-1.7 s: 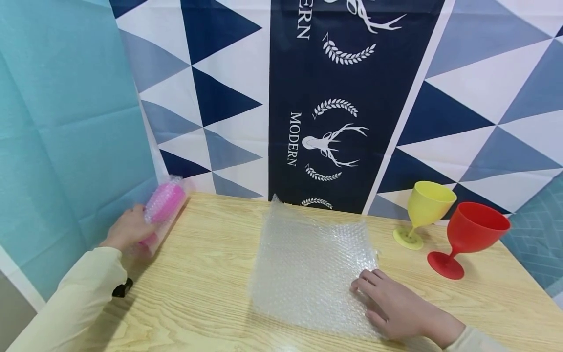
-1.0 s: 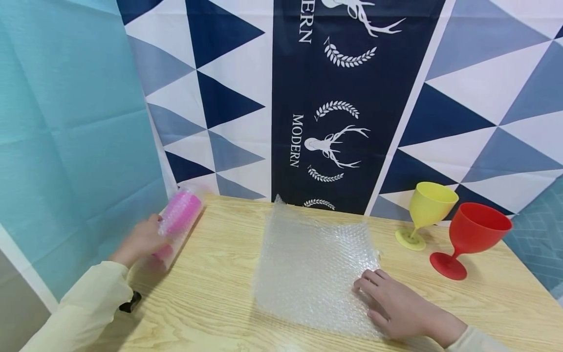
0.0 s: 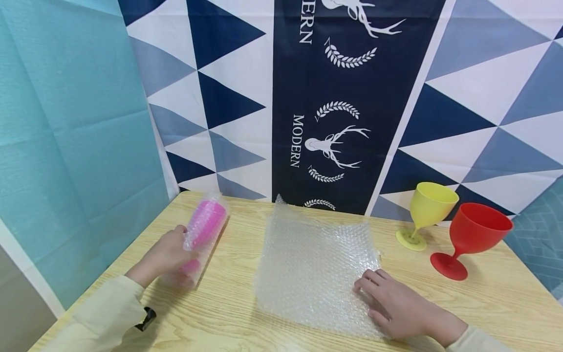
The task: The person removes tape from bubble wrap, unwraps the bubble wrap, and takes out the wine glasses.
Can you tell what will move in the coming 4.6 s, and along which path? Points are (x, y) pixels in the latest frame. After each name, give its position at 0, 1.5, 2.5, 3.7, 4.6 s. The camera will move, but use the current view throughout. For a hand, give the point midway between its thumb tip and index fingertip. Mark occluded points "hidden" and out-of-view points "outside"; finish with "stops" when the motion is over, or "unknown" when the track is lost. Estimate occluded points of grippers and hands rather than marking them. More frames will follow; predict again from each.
pink plastic wine glass: (200, 235) (232, 242) (233, 244) (237, 243) (239, 246)
clear bubble wrap sheet: (198, 241) (230, 248) (230, 251) (233, 250) (236, 252)
left hand: (200, 243) (231, 251) (229, 246) (238, 254) (241, 251)

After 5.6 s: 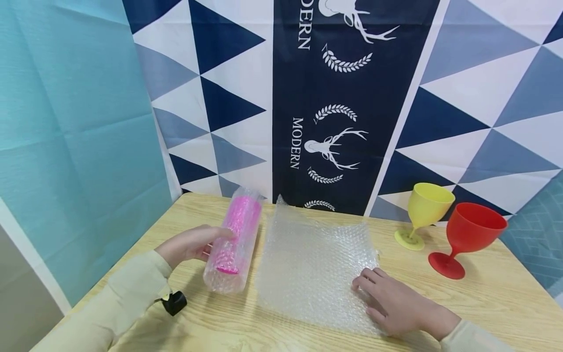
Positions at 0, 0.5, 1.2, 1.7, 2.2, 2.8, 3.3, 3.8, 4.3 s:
pink plastic wine glass: (237, 234) (249, 205) (304, 224) (319, 251) (329, 255) (327, 257) (326, 258) (323, 257) (320, 256)
clear bubble wrap sheet: (235, 241) (247, 212) (303, 231) (319, 262) (330, 265) (327, 267) (326, 266) (323, 266) (320, 266)
left hand: (241, 238) (255, 211) (313, 230) (330, 258) (341, 264) (336, 267) (335, 269) (330, 268) (328, 267)
right hand: (367, 302) (368, 300) (368, 300) (369, 303) (369, 301) (368, 302) (371, 299) (373, 297) (365, 275)

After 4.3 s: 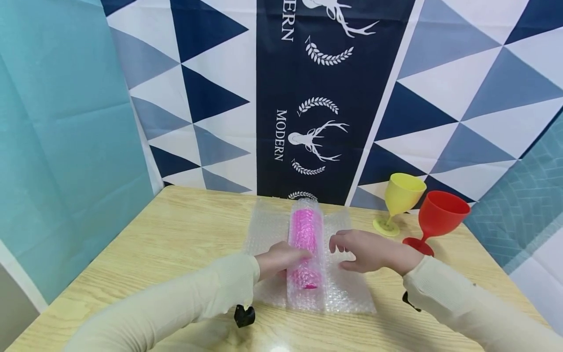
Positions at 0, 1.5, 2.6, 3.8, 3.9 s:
right hand: (346, 261) (313, 221) (316, 218) stops

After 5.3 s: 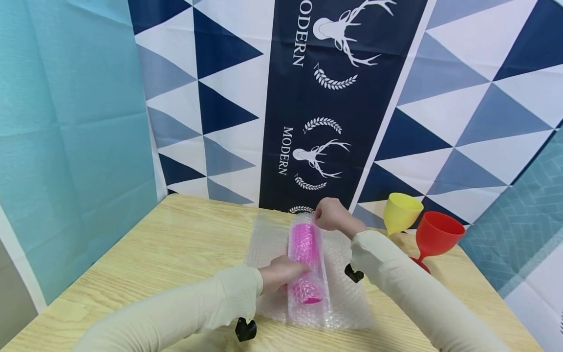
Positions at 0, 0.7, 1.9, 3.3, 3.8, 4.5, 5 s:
left hand: (310, 269) (311, 268) (310, 269) (310, 269) (308, 266) (303, 255) (318, 260)
right hand: (331, 223) (351, 232) (347, 233) (349, 299) (349, 301) stops

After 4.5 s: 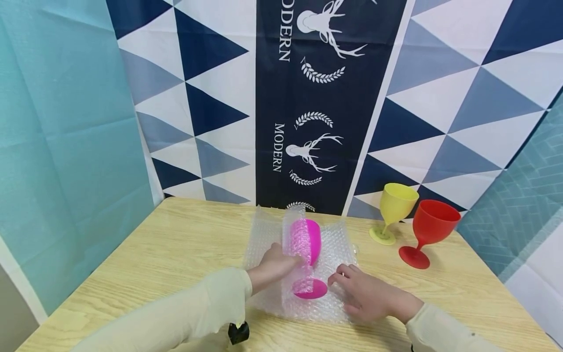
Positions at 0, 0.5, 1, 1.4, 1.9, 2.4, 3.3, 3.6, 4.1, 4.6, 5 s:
clear bubble wrap sheet: (311, 266) (311, 267) (310, 267) (308, 266) (301, 267) (298, 267) (297, 267) (291, 267) stops
left hand: (299, 251) (314, 255) (323, 264) (320, 265) (293, 266) (269, 270) (265, 283) (264, 284) (258, 285) stops
right hand: (345, 297) (344, 297) (343, 297) (343, 297) (343, 297) (343, 297) (342, 296) (341, 296) (337, 297) (333, 294) (337, 281)

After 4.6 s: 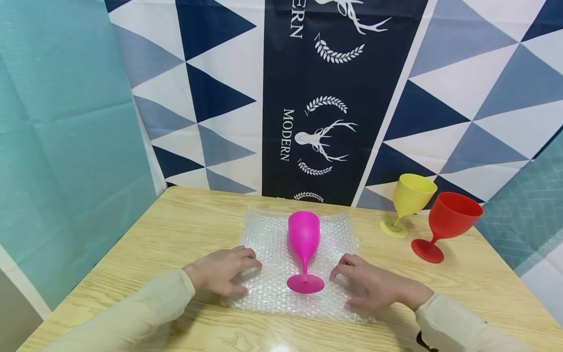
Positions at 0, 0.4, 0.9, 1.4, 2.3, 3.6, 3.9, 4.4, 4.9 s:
pink plastic wine glass: (304, 244) (304, 244) (304, 244) (304, 244) (262, 244) (264, 243) (264, 235) (269, 233) (283, 238)
right hand: (346, 293) (350, 279) (342, 251) (326, 232) (283, 217) (277, 216) (278, 210) (285, 205) (296, 210)

